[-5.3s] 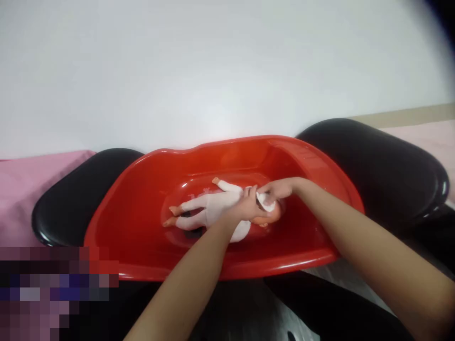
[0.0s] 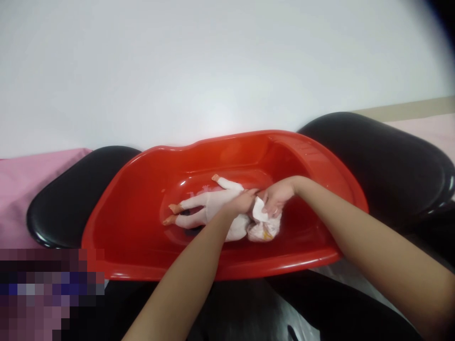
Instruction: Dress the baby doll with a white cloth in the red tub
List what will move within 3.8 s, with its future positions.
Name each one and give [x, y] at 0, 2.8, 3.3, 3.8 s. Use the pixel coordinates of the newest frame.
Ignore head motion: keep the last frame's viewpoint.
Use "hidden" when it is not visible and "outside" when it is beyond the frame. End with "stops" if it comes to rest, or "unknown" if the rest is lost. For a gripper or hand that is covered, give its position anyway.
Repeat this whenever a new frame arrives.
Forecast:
white cloth: [263, 217] hidden hidden [252, 190]

